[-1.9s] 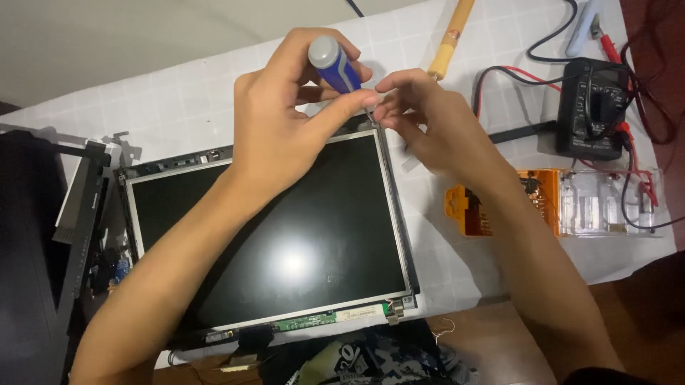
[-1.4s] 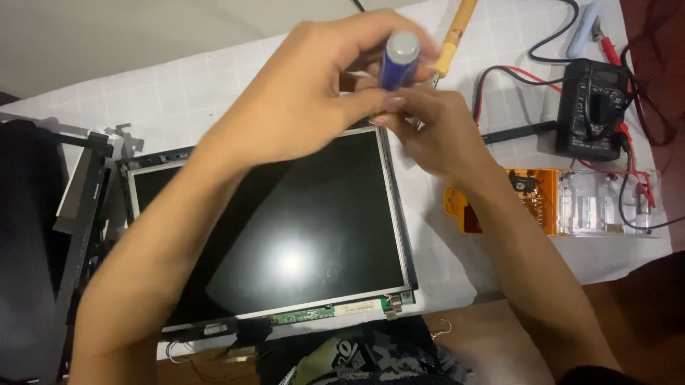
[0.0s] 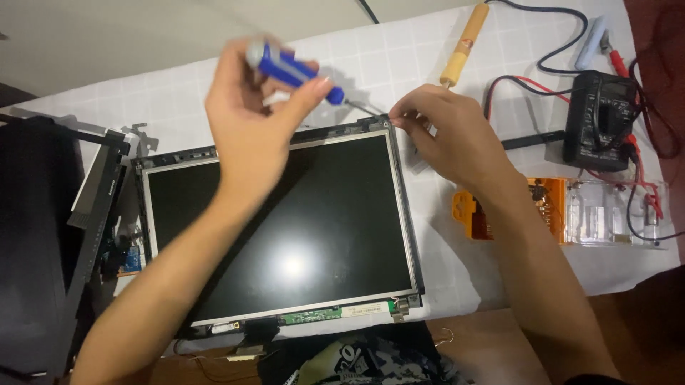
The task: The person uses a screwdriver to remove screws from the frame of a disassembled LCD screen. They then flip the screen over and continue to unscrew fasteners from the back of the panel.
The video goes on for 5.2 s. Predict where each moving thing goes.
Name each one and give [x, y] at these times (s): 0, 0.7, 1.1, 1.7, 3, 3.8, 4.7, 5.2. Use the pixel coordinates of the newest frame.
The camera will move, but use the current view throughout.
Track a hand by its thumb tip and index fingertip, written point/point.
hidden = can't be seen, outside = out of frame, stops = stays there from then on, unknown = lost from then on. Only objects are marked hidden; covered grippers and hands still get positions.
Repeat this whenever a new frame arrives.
blue and grey screwdriver: [300, 75] [288, 100] [297, 101] [165, 102] outside [390, 295] [451, 308] [454, 323]
left hand: [327, 82]/[286, 57] [300, 100]/[273, 89] [302, 94]/[275, 84] [165, 98]/[119, 75] outside [386, 320]/[398, 268] [447, 333]/[462, 295] [450, 346]/[458, 311]
right hand: [405, 121]/[395, 122] [422, 110]/[417, 119] [543, 199]/[536, 197] [493, 222]/[488, 207] [205, 145]/[192, 141] [406, 296]/[404, 287] [424, 300]/[420, 301] [420, 305]/[428, 297]

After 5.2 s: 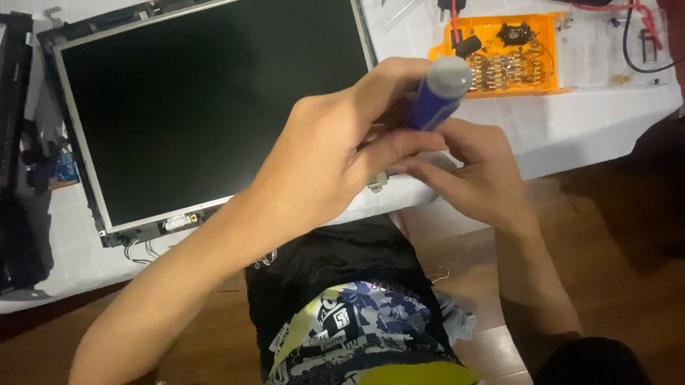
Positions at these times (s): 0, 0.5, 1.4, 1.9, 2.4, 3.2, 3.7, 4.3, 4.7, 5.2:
blue and grey screwdriver: [433, 102] [438, 127] [428, 157] [435, 156] [425, 160] [362, 101] [343, 113] [288, 140] [58, 217] outside
left hand: [431, 142]/[437, 77] [424, 158]/[454, 97] [444, 179]/[440, 137] [445, 173]/[438, 136] [426, 179]/[451, 100] [407, 134]/[359, 113] [398, 132]/[343, 120] [358, 145]/[309, 119] [154, 204]/[84, 180] outside
right hand: [401, 163]/[409, 154] [412, 161]/[422, 164] [430, 176]/[435, 172] [433, 189]/[438, 158] [418, 175]/[411, 156] [410, 163]/[404, 146] [405, 162]/[398, 138] [409, 159]/[404, 148] [516, 56]/[509, 49] [493, 48]/[493, 53]

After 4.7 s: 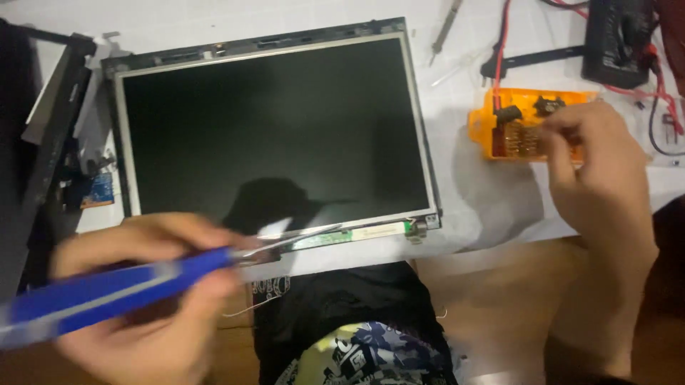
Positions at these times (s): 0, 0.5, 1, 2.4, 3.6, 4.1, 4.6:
blue and grey screwdriver: [150, 283] outside [177, 259] [160, 253] [329, 316] [380, 253] [382, 244]
narrow green circuit board with white label: [351, 234] [351, 234] [351, 234] [351, 234] [351, 234] [351, 234] [384, 227]
left hand: [232, 269]/[177, 245] outside [205, 263]/[197, 234] [197, 249]/[159, 238] [340, 300]/[337, 258] [352, 227]/[366, 226] [342, 226]/[370, 208]
right hand: [555, 137]/[549, 129] [532, 125]/[532, 130] [401, 241]/[379, 178] [424, 246]/[411, 189] [416, 259]/[409, 220] [406, 245]/[406, 217] [414, 234]/[407, 214]

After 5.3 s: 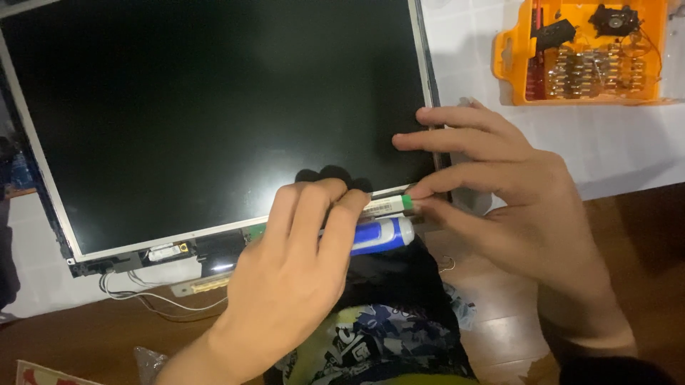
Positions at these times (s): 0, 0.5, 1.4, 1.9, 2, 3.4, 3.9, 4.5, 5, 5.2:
blue and grey screwdriver: [369, 236] [376, 238] [374, 278] outside outside outside [31, 355] [54, 305] [14, 319] outside
narrow green circuit board with white label: [372, 207] [380, 211] [334, 219] [364, 194] [364, 190] [333, 202] [330, 200] [342, 199] [343, 196] [408, 203]
left hand: [331, 206]/[353, 195] [350, 198]/[353, 202] [358, 248]/[362, 211] outside/[102, 322] outside/[61, 318] outside/[26, 268] [123, 354]/[133, 309] [127, 270]/[135, 275] [70, 295]/[110, 274] outside/[84, 275]
right hand: [413, 201]/[409, 200] [413, 198]/[410, 198] [410, 224]/[412, 212] [355, 240]/[350, 202] [354, 229]/[347, 205] [296, 222]/[283, 221] [307, 220]/[290, 217] [305, 221]/[293, 217] [294, 224]/[286, 221] [356, 223]/[351, 221]

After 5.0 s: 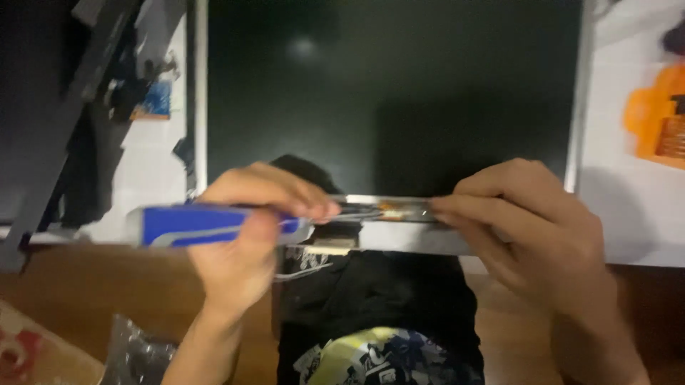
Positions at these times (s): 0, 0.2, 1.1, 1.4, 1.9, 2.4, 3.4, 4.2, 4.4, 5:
blue and grey screwdriver: [219, 226] [200, 225] [11, 177] outside [43, 282] [76, 295] [171, 253] [194, 256] [202, 243] [209, 245]
narrow green circuit board with white label: [433, 203] [535, 217] hidden hidden hidden hidden hidden hidden hidden hidden
left hand: [275, 217]/[297, 209] [214, 237]/[281, 202] outside/[61, 148] outside/[91, 178] [91, 300]/[165, 232] [150, 318]/[198, 232] [269, 248]/[231, 231] [283, 250]/[237, 244] [291, 243]/[243, 239] [289, 254]/[242, 239]
right hand: [438, 211]/[437, 205] [553, 217]/[527, 217] [608, 94]/[618, 73] [471, 205]/[439, 151] [305, 293]/[292, 261] [314, 287]/[321, 254] [321, 305]/[328, 269] [319, 307]/[326, 263] [321, 305]/[323, 268] [323, 303]/[316, 262]

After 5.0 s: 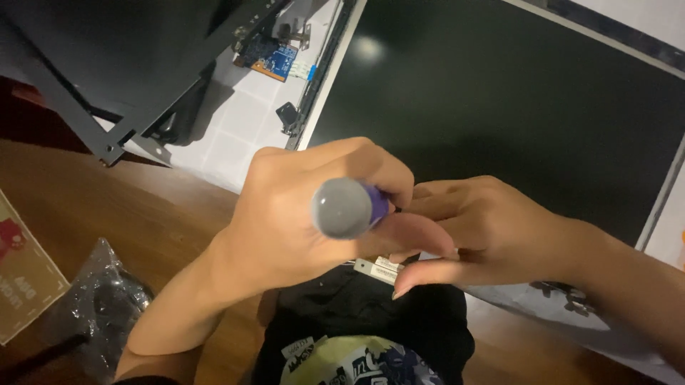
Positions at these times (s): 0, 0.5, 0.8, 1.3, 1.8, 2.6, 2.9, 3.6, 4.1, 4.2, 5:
blue and grey screwdriver: [359, 206] [386, 184] [463, 203] [433, 157] [477, 140] [447, 152] [448, 136] [459, 171] [431, 173] [404, 175] [427, 179]
left hand: [434, 239]/[390, 212] [461, 226]/[389, 201] [519, 252]/[435, 213] [510, 213]/[548, 148] [492, 192]/[512, 85] [532, 216]/[547, 108] [493, 210]/[504, 100] [497, 215]/[503, 108] [503, 229]/[503, 119] [502, 231]/[502, 123] [450, 236]/[443, 152]
right hand: [400, 295]/[397, 257] [417, 268]/[430, 239] [418, 233]/[428, 215] [386, 211]/[383, 203] [403, 197]/[403, 187] [434, 216]/[405, 169] [434, 186]/[374, 166] [420, 219]/[383, 178] [421, 224]/[420, 181] [409, 207]/[382, 187] [412, 255]/[365, 195]

